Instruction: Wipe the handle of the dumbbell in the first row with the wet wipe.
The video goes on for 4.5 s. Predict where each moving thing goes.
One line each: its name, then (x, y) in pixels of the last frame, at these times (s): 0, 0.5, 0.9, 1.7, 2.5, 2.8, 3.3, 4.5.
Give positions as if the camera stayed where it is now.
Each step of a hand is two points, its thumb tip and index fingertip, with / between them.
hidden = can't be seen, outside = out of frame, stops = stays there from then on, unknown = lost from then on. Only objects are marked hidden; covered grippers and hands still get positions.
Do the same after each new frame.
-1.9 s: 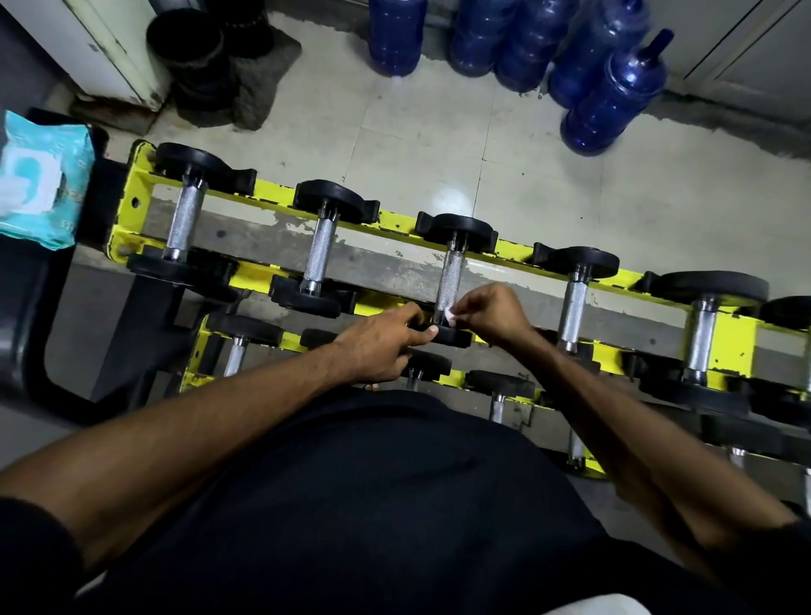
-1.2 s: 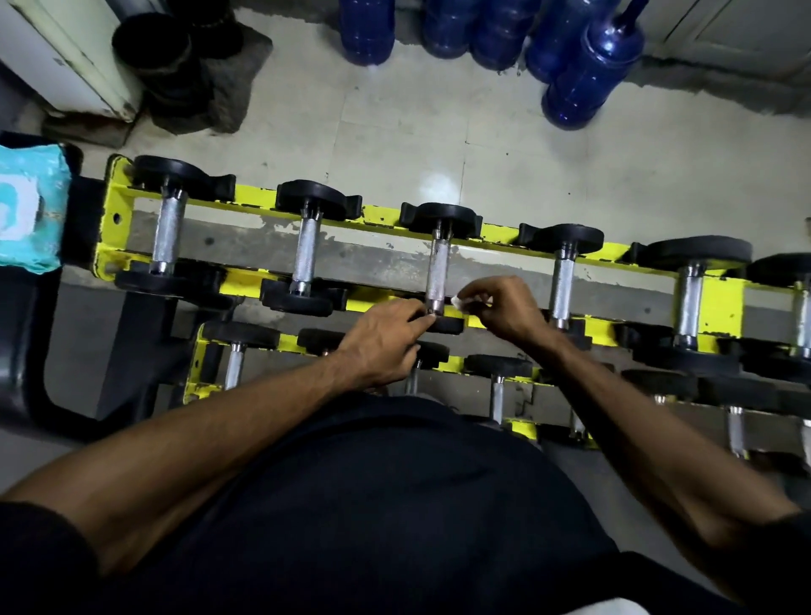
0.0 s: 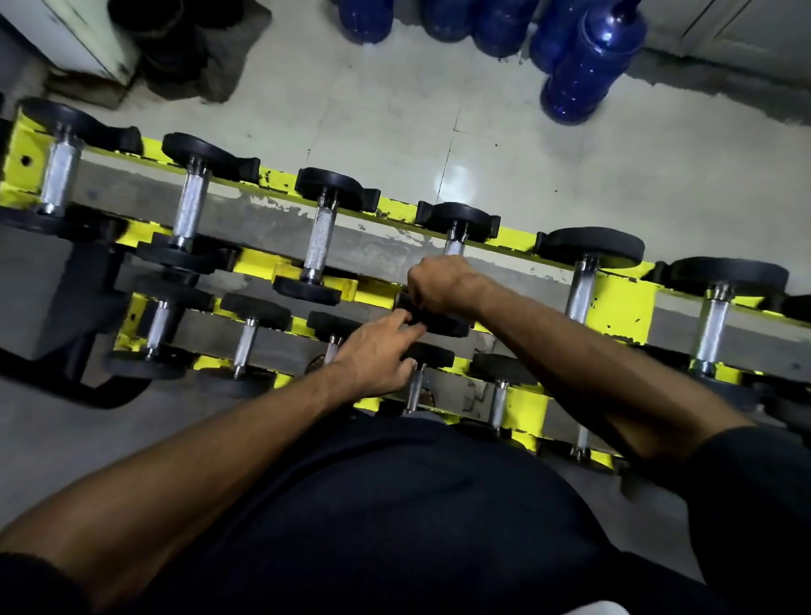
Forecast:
small white wet wipe: (448, 300) (456, 294) (455, 296) (439, 280) (439, 278) (439, 277) (452, 284) (459, 281)
left hand: (415, 357)/(426, 319) (423, 352)/(427, 314) (419, 346)/(431, 310) (417, 347)/(430, 313) (414, 351)/(433, 319) (415, 347)/(436, 316) (415, 343)/(434, 317) (418, 336)/(434, 319)
right hand: (418, 296)/(422, 291) (458, 309)/(458, 301) (460, 310)/(453, 304) (446, 288)/(440, 279) (425, 283)/(426, 286) (449, 286)/(445, 280) (450, 297)/(460, 294) (460, 290)/(459, 285)

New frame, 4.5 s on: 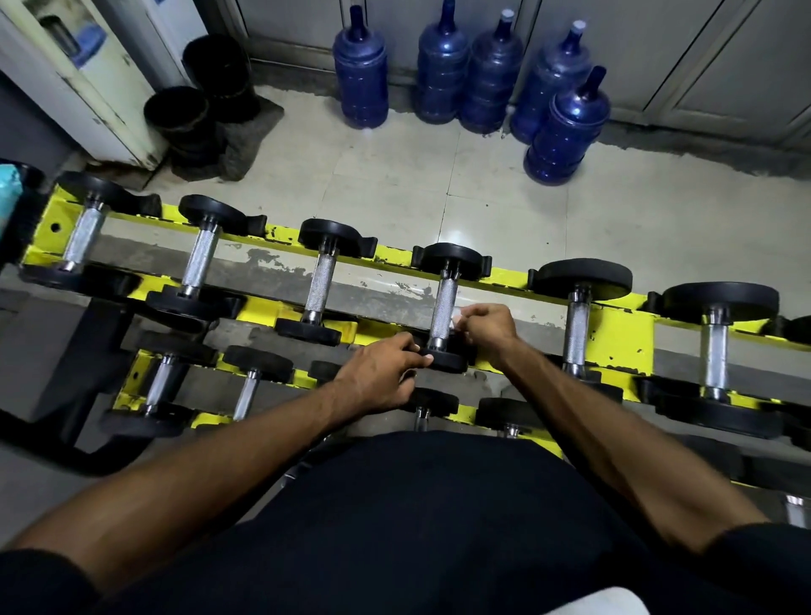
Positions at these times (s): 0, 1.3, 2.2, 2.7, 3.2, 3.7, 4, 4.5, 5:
small white wet wipe: (456, 317) hidden (459, 321) (456, 290) (454, 285) (452, 279) (457, 303) (447, 286) hidden
right hand: (457, 327)/(456, 320) (420, 310)/(419, 308) (460, 320)/(457, 316) (453, 296)/(456, 287) (429, 299)/(427, 294) (457, 282)/(457, 277) (457, 293)/(455, 280) (447, 290)/(447, 286) (449, 299)/(444, 298)

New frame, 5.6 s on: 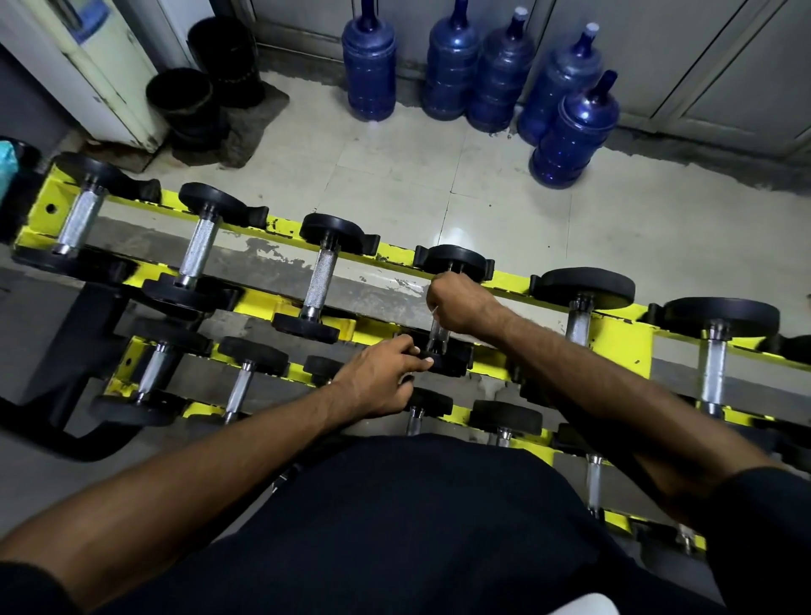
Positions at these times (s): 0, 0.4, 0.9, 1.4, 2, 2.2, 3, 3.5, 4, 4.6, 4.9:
small white wet wipe: hidden hidden (450, 291) (451, 294) (451, 296) (448, 296) (456, 292) (438, 300) (431, 292) (457, 314) (459, 312)
right hand: (443, 306)/(439, 308) (459, 295)/(452, 287) (458, 292)/(448, 283) (451, 306)/(448, 299) (452, 291)/(446, 286) (445, 304)/(450, 288) (466, 294)/(458, 284) (450, 308)/(438, 300) (445, 295)/(439, 289) (457, 318)/(463, 313) (459, 321)/(462, 314)

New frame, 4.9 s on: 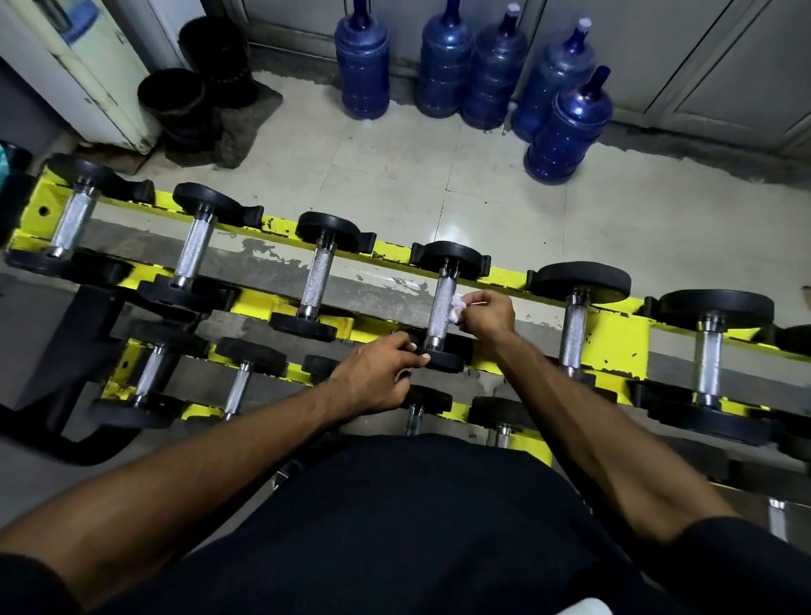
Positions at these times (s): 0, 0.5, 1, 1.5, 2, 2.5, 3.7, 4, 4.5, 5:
small white wet wipe: (456, 308) (444, 326) (430, 308) (439, 325) (448, 341) (449, 339) (451, 343) (448, 340) (469, 349) (471, 375)
left hand: (409, 373)/(428, 354) (408, 375)/(426, 355) (409, 376)/(427, 352) (409, 377)/(427, 355) (408, 375)/(426, 354) (409, 375)/(425, 353) (408, 379)/(425, 354) (409, 379)/(426, 354) (432, 370)/(436, 341) (470, 384)/(470, 365)
right hand: (456, 317)/(459, 310) (438, 316)/(451, 324) (439, 313)/(436, 302) (459, 337)/(457, 339) (454, 349)/(436, 346) (451, 344)/(450, 340) (453, 339)/(453, 340) (452, 349)/(452, 341) (478, 358)/(485, 340) (482, 382)/(478, 368)

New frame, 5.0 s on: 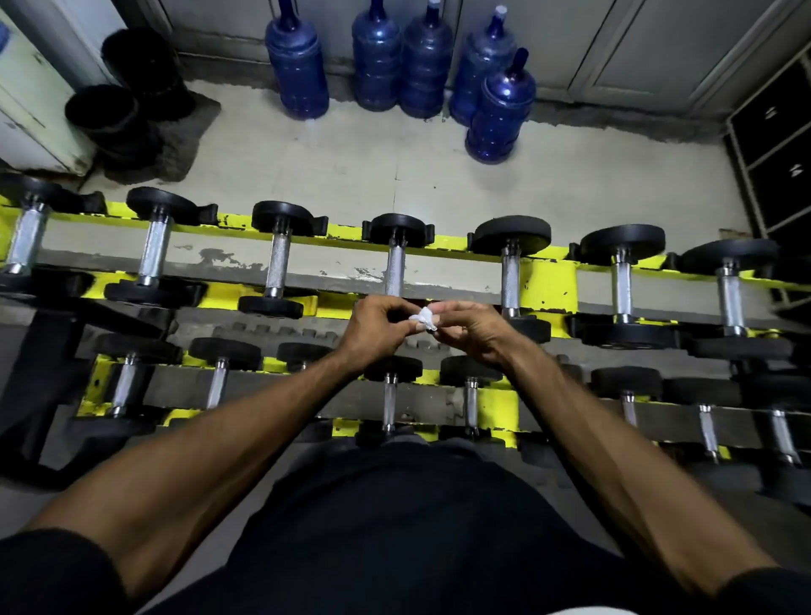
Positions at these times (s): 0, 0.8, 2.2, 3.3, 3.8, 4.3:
small white wet wipe: (423, 320) (471, 310) (521, 293) hidden (515, 307) hidden
left hand: (423, 326)/(421, 311) (472, 319)/(469, 305) (498, 341)/(509, 317) stops
right hand: (433, 324)/(429, 313) (475, 315)/(479, 310) (520, 303)/(520, 296) (505, 307)/(501, 303) (523, 309)/(524, 308) (530, 314)/(510, 317)

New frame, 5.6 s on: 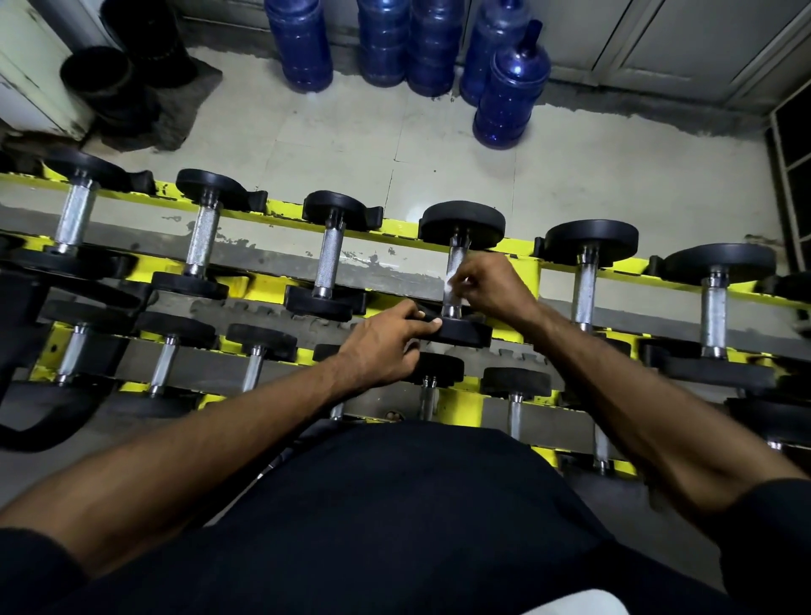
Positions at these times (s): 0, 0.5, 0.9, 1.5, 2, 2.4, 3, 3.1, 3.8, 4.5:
small white wet wipe: (452, 284) (457, 284) (460, 285) (466, 285) (473, 273) (470, 288) (459, 295) (454, 304) (461, 298) (468, 292)
right hand: (458, 291)/(453, 287) (443, 299)/(445, 299) (441, 289)/(440, 289) (460, 285)/(465, 287) (471, 281)/(475, 274) (472, 290)/(472, 280) (458, 295)/(458, 287) (459, 304)/(453, 299) (433, 301)/(431, 297) (472, 299)/(460, 288)

